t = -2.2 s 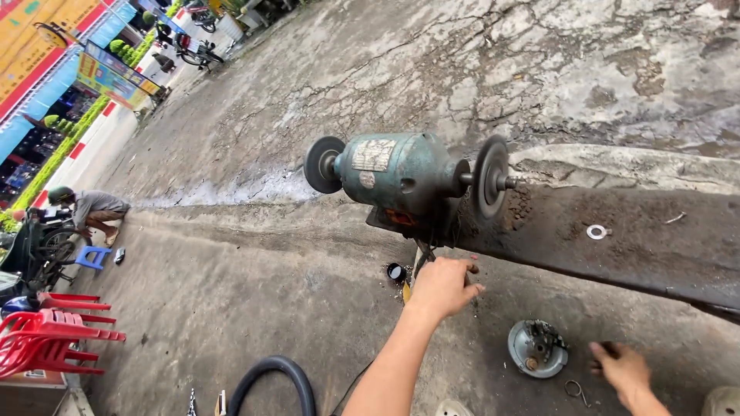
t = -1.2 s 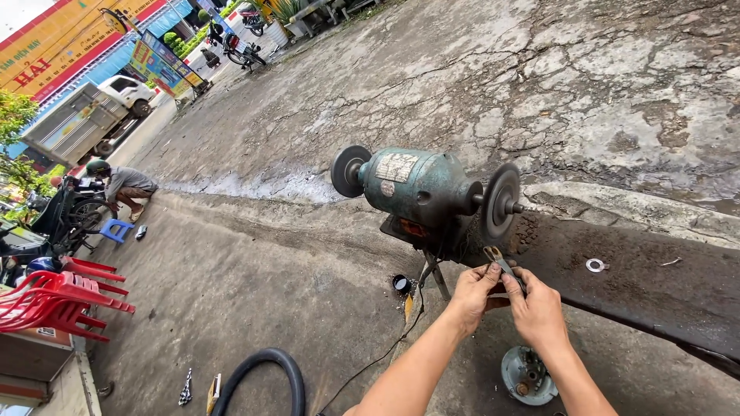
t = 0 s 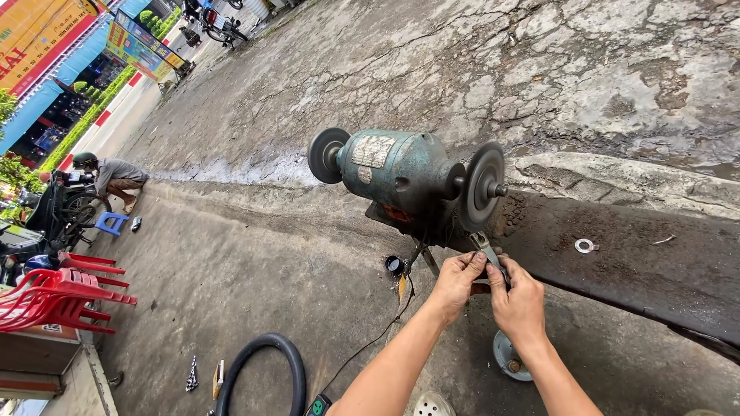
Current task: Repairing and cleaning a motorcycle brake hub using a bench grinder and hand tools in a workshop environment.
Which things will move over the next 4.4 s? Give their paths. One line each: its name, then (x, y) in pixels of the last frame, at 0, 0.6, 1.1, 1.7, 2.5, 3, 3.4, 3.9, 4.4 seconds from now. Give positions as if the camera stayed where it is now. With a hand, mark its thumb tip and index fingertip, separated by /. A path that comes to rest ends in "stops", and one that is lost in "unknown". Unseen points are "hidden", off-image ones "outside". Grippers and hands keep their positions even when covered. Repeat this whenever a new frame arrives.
metal brake lever arm: (490, 254) (488, 247) (479, 241) (488, 252) (479, 243) (470, 248) (469, 246) (471, 248) (459, 244)
left hand: (488, 248)/(499, 258) (483, 239)/(491, 248) (475, 239)/(483, 245) (487, 256)/(491, 264) (474, 240)/(479, 250) (467, 243)/(469, 247) (463, 242)/(461, 232) (467, 251)/(458, 237) (458, 253)/(444, 243)
right hand: (492, 265)/(499, 256) (486, 250)/(490, 247) (482, 245)/(484, 244) (491, 264)/(496, 257) (479, 252)/(485, 246) (473, 271)/(486, 256) (476, 267)/(483, 256) (486, 261)/(491, 248) (472, 248)/(466, 253)

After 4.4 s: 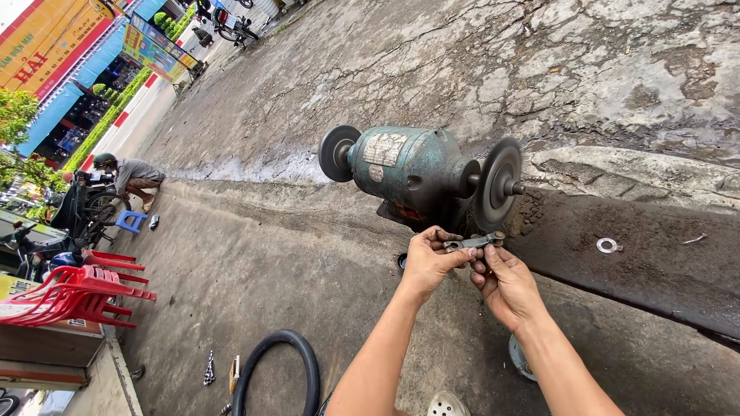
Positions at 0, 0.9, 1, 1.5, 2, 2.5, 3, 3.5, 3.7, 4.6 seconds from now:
left hand: (474, 251)/(459, 241) (480, 246)/(464, 237) (479, 246)/(462, 238) (475, 246)/(459, 236) (479, 250)/(463, 238) (474, 247)/(458, 238) (477, 249)/(462, 238) (473, 246)/(457, 238) (476, 248)/(459, 240) (469, 251)/(472, 266)
right hand: (488, 246)/(483, 251) (490, 240)/(485, 248) (490, 239)/(485, 248) (485, 238)/(479, 246) (490, 240)/(484, 247) (485, 239)/(479, 246) (488, 241)/(482, 248) (484, 237)/(478, 245) (487, 240)/(481, 248) (485, 255)/(478, 265)

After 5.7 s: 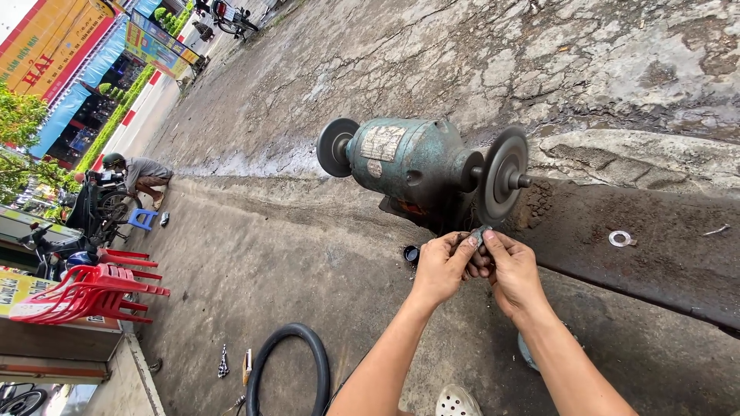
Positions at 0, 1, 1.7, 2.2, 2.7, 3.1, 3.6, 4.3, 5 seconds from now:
metal brake lever arm: (479, 239) (487, 239) (513, 230) (497, 223) (494, 223) (491, 225) (492, 224) (492, 246) (502, 243)
left hand: (473, 238)/(481, 241) (461, 228)/(468, 236) (484, 221)/(485, 212) (471, 212)/(471, 205) (468, 211)/(471, 206) (463, 210)/(467, 216) (464, 211)/(467, 218) (475, 232)/(478, 220) (511, 251)/(508, 242)
right hand: (484, 231)/(477, 241) (507, 243)/(511, 234) (537, 242)/(529, 247) (520, 232)/(511, 246) (516, 232)/(510, 253) (521, 239)/(503, 256) (520, 236)/(504, 251) (501, 265)/(500, 253) (506, 264)/(493, 265)

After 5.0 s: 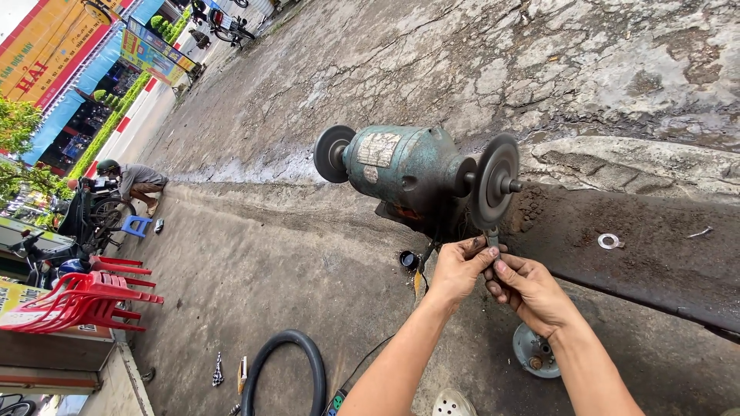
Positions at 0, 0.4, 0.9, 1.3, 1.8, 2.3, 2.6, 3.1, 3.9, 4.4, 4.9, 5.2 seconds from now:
left hand: (501, 250)/(499, 242) (499, 240)/(495, 235) (494, 251)/(495, 243) (488, 241)/(486, 231) (494, 246)/(492, 235) (497, 254)/(502, 251) (500, 249)/(505, 249) (500, 246)/(508, 246) (492, 244)/(501, 243) (490, 245)/(499, 242) (491, 249)/(500, 248) (493, 248)/(508, 249)
right hand: (497, 263)/(485, 264) (495, 256)/(484, 258) (507, 254)/(499, 262) (498, 243)/(491, 252) (505, 251)/(499, 249) (497, 263)/(496, 259) (486, 261)/(482, 257) (487, 261)/(488, 255) (482, 263)/(485, 253) (481, 267)/(483, 254) (477, 275)/(487, 266) (479, 265)/(473, 267)

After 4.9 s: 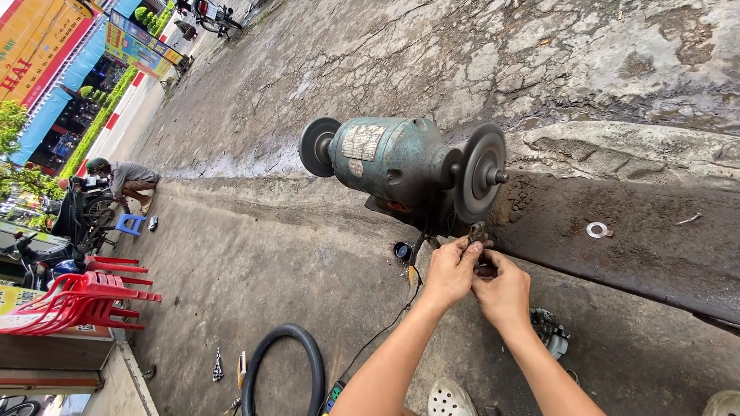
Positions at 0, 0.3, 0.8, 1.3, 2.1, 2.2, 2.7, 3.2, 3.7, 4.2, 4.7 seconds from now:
right hand: (466, 267)/(476, 258) (466, 259)/(461, 260) (467, 262)/(467, 272) (467, 264)/(469, 278) (473, 263)/(467, 280) (469, 258)/(464, 273) (472, 263)/(476, 257) (473, 264)/(473, 259) (462, 255)/(471, 264) (466, 255)/(475, 266) (489, 250)/(482, 265)

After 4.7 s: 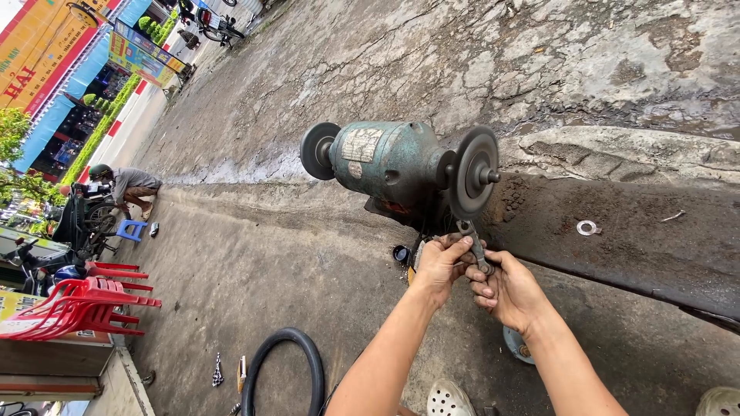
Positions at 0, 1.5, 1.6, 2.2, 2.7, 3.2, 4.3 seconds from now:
metal brake lever arm: (476, 247) (681, 257) stops
round metal brake hub plate: (520, 343) (520, 343) (520, 343) (525, 333) (442, 308) (455, 285) (467, 239)
left hand: (475, 239)/(476, 237) (493, 277)/(493, 268) (481, 291)/(476, 275) (439, 309)/(436, 286) (429, 281)/(413, 270) (433, 261)/(445, 259) (430, 214)/(439, 217)
right hand: (483, 248)/(476, 262) (615, 233)/(580, 230) (506, 277)/(508, 273) (512, 367)/(529, 305) (434, 343)/(463, 272) (443, 321)/(499, 245) (501, 239)/(508, 231)

